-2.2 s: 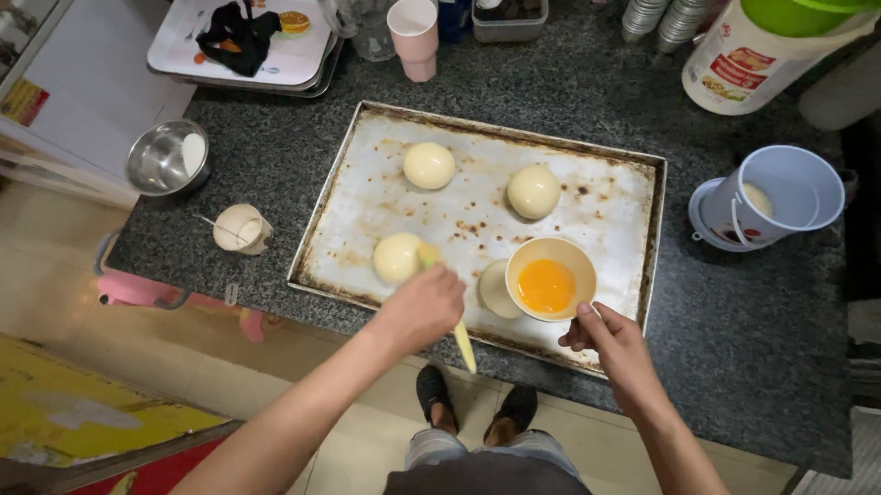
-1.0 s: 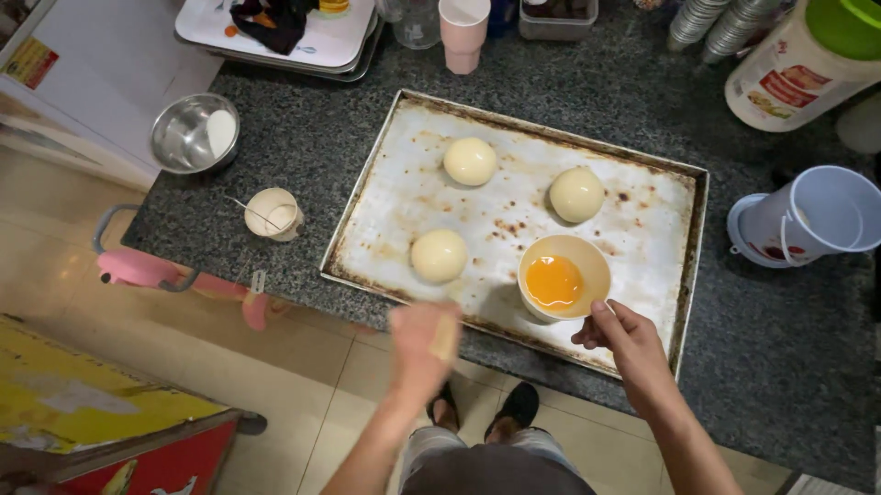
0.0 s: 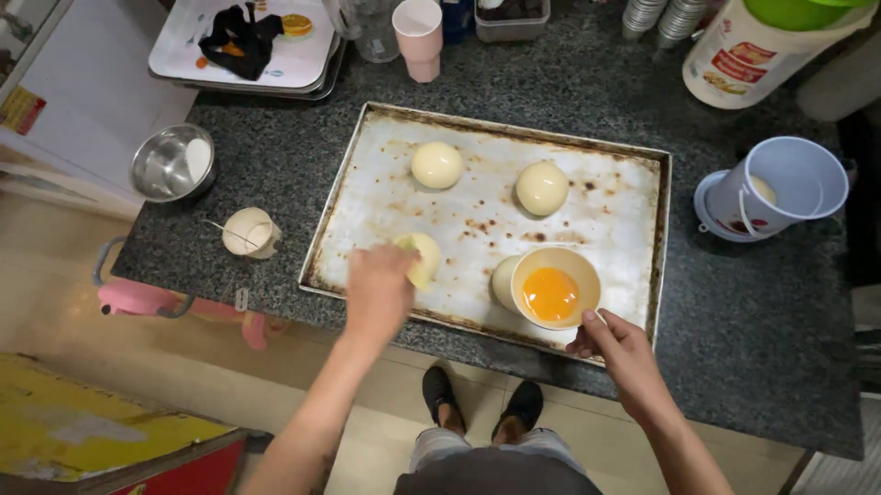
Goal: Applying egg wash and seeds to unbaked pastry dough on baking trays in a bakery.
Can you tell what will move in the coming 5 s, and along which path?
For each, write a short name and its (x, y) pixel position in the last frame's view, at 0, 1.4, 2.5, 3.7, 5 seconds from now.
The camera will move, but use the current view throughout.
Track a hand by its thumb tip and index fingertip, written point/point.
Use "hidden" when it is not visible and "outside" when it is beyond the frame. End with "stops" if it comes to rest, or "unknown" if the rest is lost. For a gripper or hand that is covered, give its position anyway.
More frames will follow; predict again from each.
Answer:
yellow pastry brush with green band: (413, 264) (580, 288) (475, 229) (508, 367) (529, 304)
beige cup of egg wash: (555, 287) (584, 326) (630, 333) (643, 309) (650, 313)
left hand: (405, 273)/(417, 258) (600, 294)/(574, 308) (481, 221)/(480, 232) (524, 340)/(525, 350) (526, 306)/(538, 291)
right hand: (591, 315)/(579, 339) (611, 353)/(615, 382) (659, 374)/(635, 390) (682, 341)/(664, 364) (688, 342)/(676, 365)

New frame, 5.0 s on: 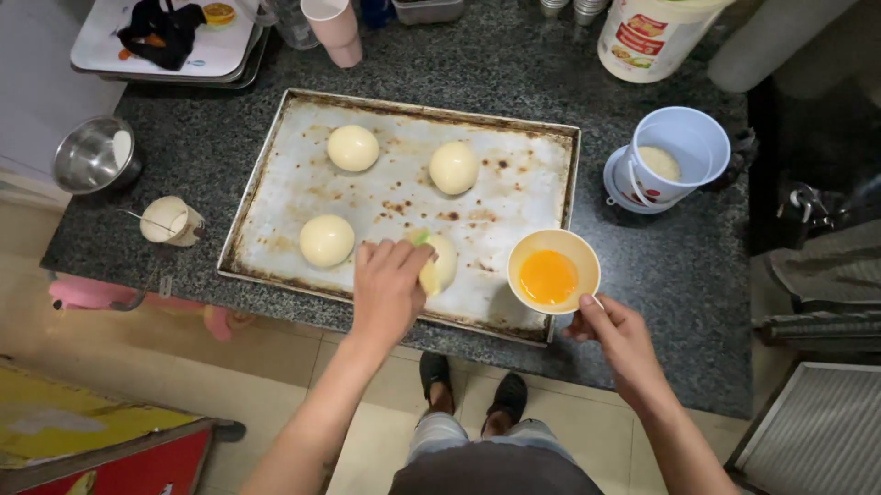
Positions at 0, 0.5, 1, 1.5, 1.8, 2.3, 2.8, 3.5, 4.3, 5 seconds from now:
yellow pastry brush with green band: (427, 265) (463, 296) (463, 330) (452, 351) (467, 317) (448, 339) (407, 321) (461, 302) (545, 301) (667, 339)
beige cup of egg wash: (553, 272) (562, 287) (578, 291) (578, 288) (564, 285) (529, 276) (539, 272) (576, 289) (641, 318) (656, 325)
left hand: (425, 267)/(435, 252) (453, 290)/(455, 286) (456, 329)/(454, 327) (446, 346)/(444, 340) (464, 313)/(461, 310) (446, 331)/(455, 315) (371, 268)/(370, 262) (457, 292)/(456, 282) (564, 303)/(569, 293) (654, 379)/(690, 337)
right hand: (587, 296)/(578, 320) (594, 316)/(582, 337) (610, 324)/(596, 344) (610, 321)/(595, 340) (601, 314)/(588, 337) (567, 299)/(556, 322) (577, 293)/(568, 319) (612, 316)/(597, 338) (670, 347)/(648, 362) (675, 353)/(664, 367)

